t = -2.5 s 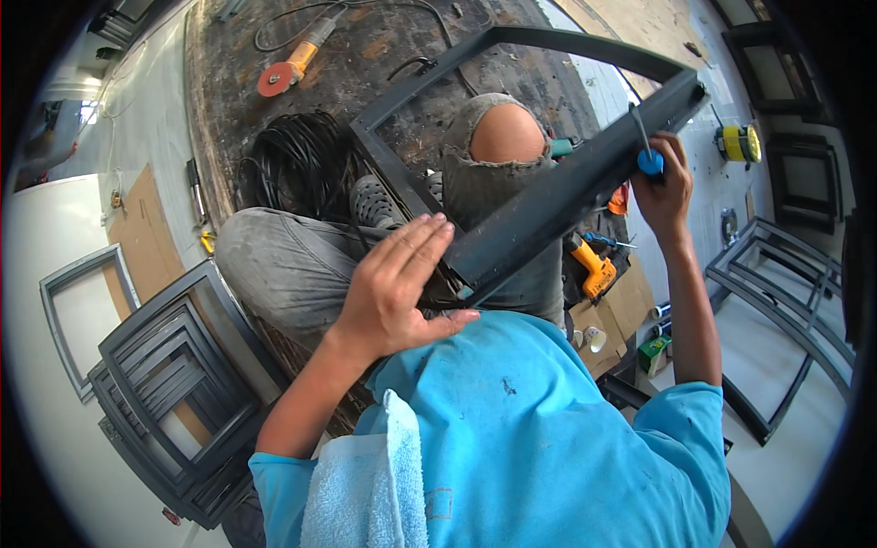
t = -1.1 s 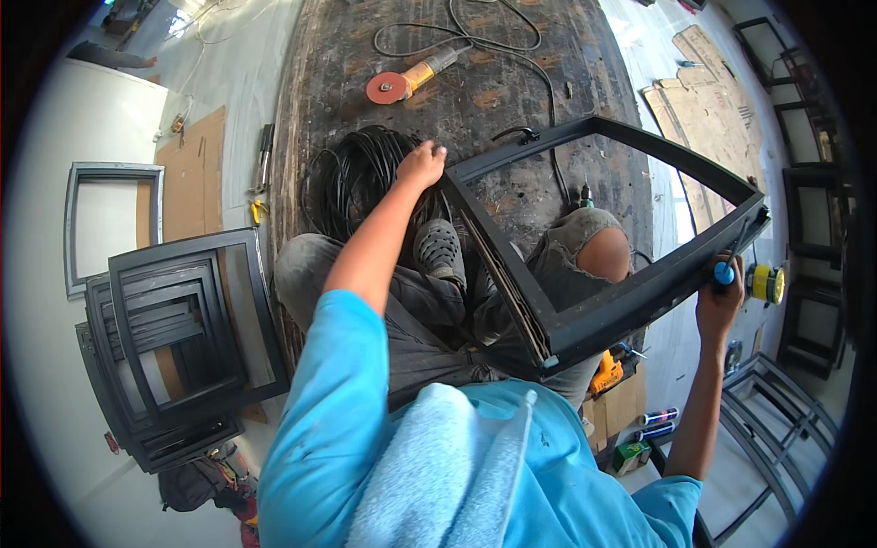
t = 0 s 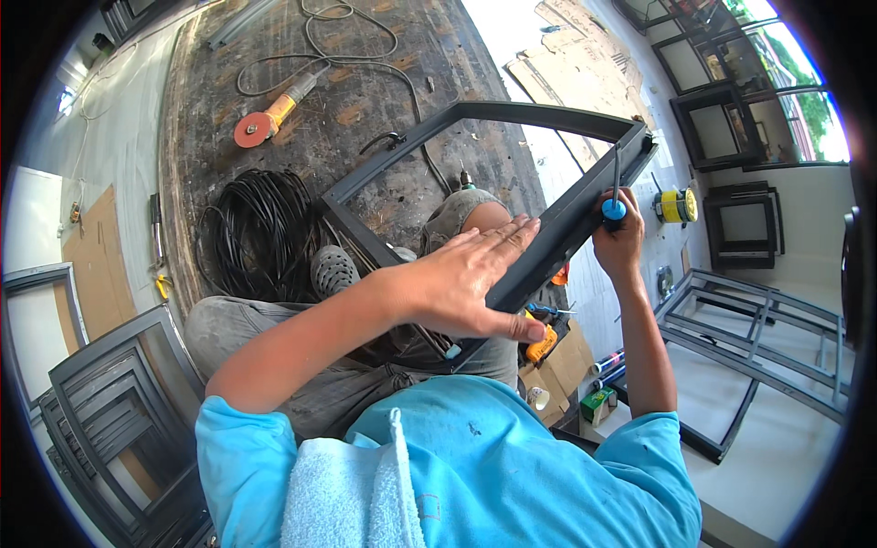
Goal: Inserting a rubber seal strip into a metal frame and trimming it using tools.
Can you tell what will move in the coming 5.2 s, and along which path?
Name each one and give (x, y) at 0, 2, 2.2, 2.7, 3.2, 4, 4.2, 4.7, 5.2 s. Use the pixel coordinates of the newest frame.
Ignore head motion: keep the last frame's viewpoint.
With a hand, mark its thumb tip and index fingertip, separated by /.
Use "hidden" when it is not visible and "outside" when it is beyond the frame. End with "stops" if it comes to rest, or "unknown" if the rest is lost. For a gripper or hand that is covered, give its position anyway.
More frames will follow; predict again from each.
dark gray metal window frame: (565, 230) (494, 266) (490, 271) (483, 271) (492, 261) (479, 264) (476, 266) (470, 266) (478, 257)
blue and black screwdriver: (614, 205) (554, 342) (552, 342) (542, 332) (527, 328) (536, 324) (531, 318) (509, 319) (527, 305)
black rubber seal strip: (565, 260) (491, 292) (492, 295) (486, 293) (472, 291) (472, 293) (469, 293) (459, 299) (471, 286)
left hand: (528, 348)/(517, 223) (407, 334)/(407, 326) (404, 329)/(409, 320) (407, 325)/(407, 323) (403, 318)/(405, 318) (413, 324)/(381, 326) (416, 325)/(385, 327) (412, 326)/(394, 325) (410, 316)/(392, 313)
right hand: (605, 222)/(602, 207) (617, 360)/(560, 324) (621, 360)/(562, 329) (618, 328)/(565, 318) (596, 321)/(540, 317) (616, 313)/(563, 303) (604, 314)/(556, 297) (577, 304)/(521, 302) (592, 299)/(548, 279)

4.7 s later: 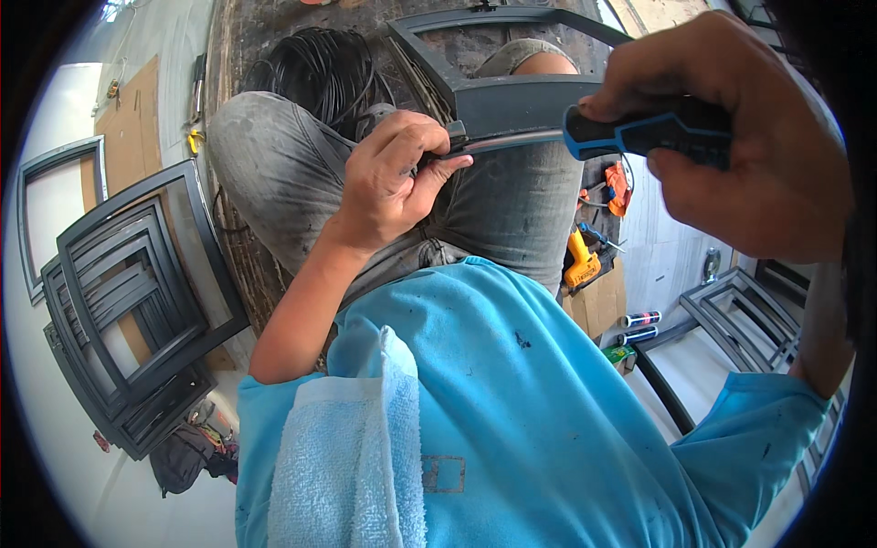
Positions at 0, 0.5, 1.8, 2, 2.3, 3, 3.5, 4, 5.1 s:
dark gray metal window frame: (548, 101) (558, 96) (588, 106) (589, 105) (584, 103) (604, 106) (610, 111) (595, 105) (581, 101)
blue and black screwdriver: (603, 133) (617, 143) (620, 172) (624, 161) (637, 147) (668, 159) (610, 246) (511, 217) hidden
black rubber seal strip: (528, 137) (544, 128) (560, 138) (561, 136) (564, 132) (587, 133) (598, 135) (567, 126) (566, 130)
left hand: (462, 161)/(442, 147) (462, 152)/(442, 135) (487, 160)/(470, 148) (493, 160)/(476, 148) (489, 158)/(469, 145) (485, 155)/(469, 143) (465, 153)/(471, 143) (390, 156)/(387, 133) (429, 154)/(433, 139)
right hand: (685, 144)/(628, 94) (692, 167)/(652, 106) (693, 205)/(633, 148) (703, 192)/(650, 140) (715, 180)/(664, 124) (724, 198)/(700, 133) (620, 263)/(609, 246) (528, 226)/(531, 222) (534, 265)/(541, 257)

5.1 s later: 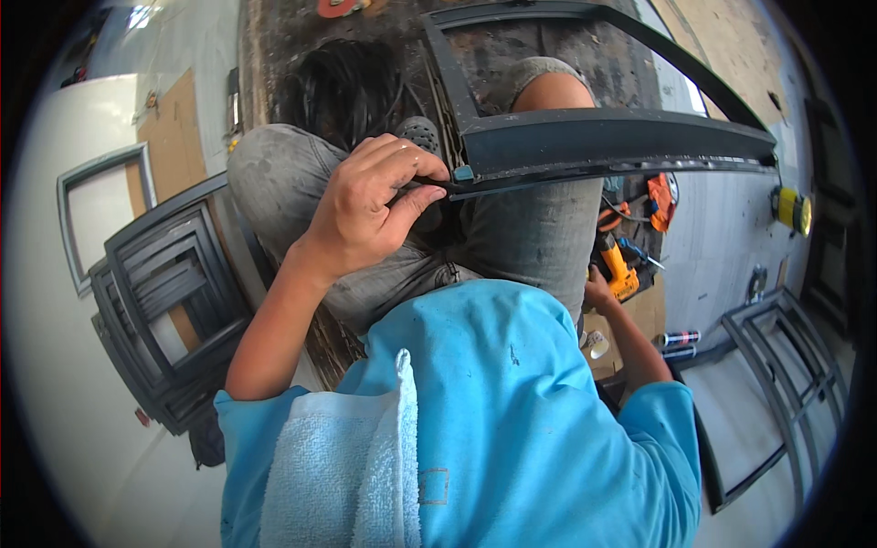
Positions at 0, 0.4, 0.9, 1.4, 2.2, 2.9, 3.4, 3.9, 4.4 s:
dark gray metal window frame: (603, 140) (666, 184) (683, 232) (691, 238) (694, 240) (691, 241) (691, 237) (681, 227) (670, 196)
yellow and blue tin snips: hidden (690, 367) (602, 444) (588, 447) (581, 442) (578, 431) (638, 390) (592, 303) (561, 255)
black rubber seal strip: (582, 174) (642, 216) (661, 264) (676, 267) (678, 267) (674, 269) (686, 262) (671, 254) (653, 228)
left hand: (442, 193)/(443, 180) (512, 232)/(515, 222) (577, 294)/(583, 281) (588, 295)/(589, 290) (591, 294)/(589, 291) (584, 297)/(584, 293) (545, 281)/(557, 264) (572, 276)/(575, 268) (520, 248)/(529, 239)
right hand: (580, 282)/(589, 274) (671, 400)/(667, 356) (562, 485)/(572, 453) (536, 474)/(557, 451) (533, 465)/(563, 443) (534, 454)/(566, 417) (608, 407)/(642, 370) (555, 300)/(579, 280) (547, 279)/(582, 270)

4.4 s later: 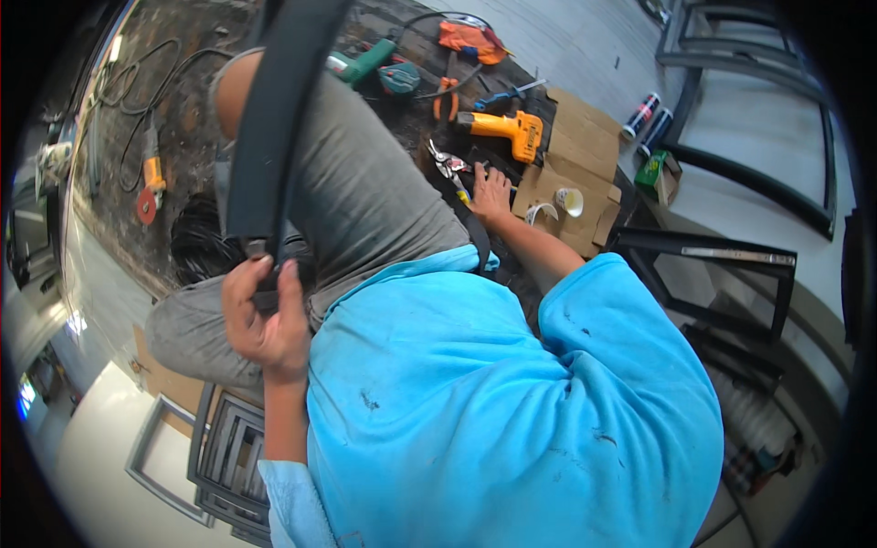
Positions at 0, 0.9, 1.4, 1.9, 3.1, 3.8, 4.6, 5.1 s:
dark gray metal window frame: (281, 96) (282, 112) (247, 139) (243, 142) (248, 130) (246, 181) (254, 126) (251, 129)
blue and black screwdriver: hidden hidden (619, 73) (184, 374) (187, 393) (156, 404) (305, 238) (301, 168)
black rubber seal strip: (302, 130) (299, 140) (269, 162) (268, 158) (273, 145) (279, 215) (276, 137) (280, 185)
left hand: (284, 266)/(265, 262) (280, 276)/(254, 280) (288, 270)/(265, 286) (285, 259)/(264, 271) (292, 249)/(270, 258) (278, 251)/(260, 263) (280, 252)/(260, 250) (286, 260)/(265, 263)
right hand: (464, 201)/(480, 163) (422, 171)/(412, 157) (750, 45)/(689, 5) unknown

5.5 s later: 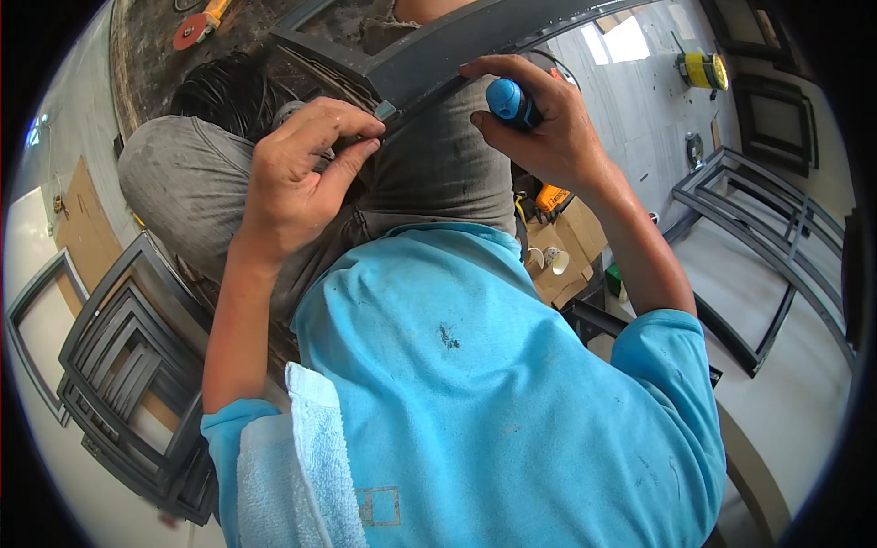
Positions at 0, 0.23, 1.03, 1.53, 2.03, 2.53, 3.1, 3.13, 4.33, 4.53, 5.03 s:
dark gray metal window frame: (473, 34) (468, 43) (423, 69) (464, 46) (489, 27) (489, 26) (409, 55) (410, 55) (505, 16) stops
blue and black screwdriver: (508, 103) (517, 102) (564, 109) (592, 127) (572, 173) (564, 185) (529, 62) (528, 51) (464, 126) (444, 135) (454, 126)
black rubber seal strip: (445, 90) (445, 88) (436, 87) (464, 67) (486, 57) (481, 61) (420, 95) (423, 92) (513, 43) stops
left hand: (370, 143)/(371, 133) (368, 137)/(373, 128) (376, 138)/(375, 137) (364, 123)/(362, 136) (376, 117)/(362, 140) (381, 122)/(373, 140) (375, 115)/(389, 118) (377, 114)/(390, 118) (411, 104)/(418, 115) (399, 100)/(421, 107) (400, 109)/(417, 112)
right hand: (477, 120)/(465, 70) (480, 119)/(471, 70) (570, 38)/outside (723, 138)/(727, 65) (684, 249)/(731, 183) (624, 244)/(695, 166) (457, 71)/outside (435, 53)/outside (452, 146)/(428, 109) (441, 156)/(408, 112) (448, 153)/(414, 111)

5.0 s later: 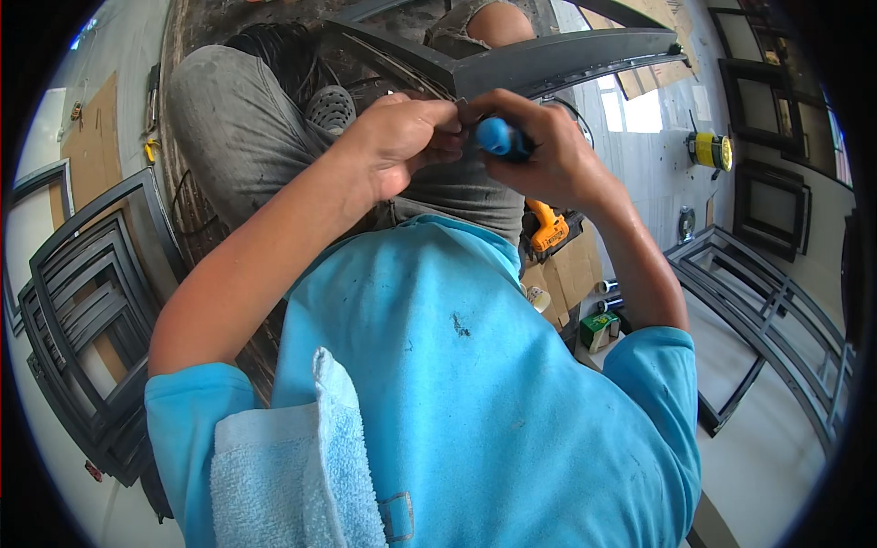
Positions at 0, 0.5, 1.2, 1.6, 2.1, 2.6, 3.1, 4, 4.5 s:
dark gray metal window frame: (562, 58) (545, 60) (523, 62) (556, 66) (563, 70) (568, 12) outside outside hidden
blue and black screwdriver: (499, 137) (534, 121) (503, 130) (548, 106) (563, 149) (570, 78) outside outside (552, 60)
black rubber seal strip: (562, 81) (548, 80) (528, 83) (511, 106) (560, 98) (569, 39) outside outside hidden
left hand: (455, 111)/(467, 119) (425, 127)/(425, 114) (413, 102)/(409, 95) (374, 48)/(374, 61) (385, 65)/(370, 32) (464, 108)/(486, 20) (536, 11)/outside (438, 94)/outside (446, 13)/outside
right hand: (487, 159)/(470, 115) (509, 131)/(507, 86) (487, 139)/(482, 86) (527, 114)/(523, 67) (541, 140)/(544, 101) (541, 74)/(549, 38) outside (490, 9)/outside (500, 68)/(511, 30)

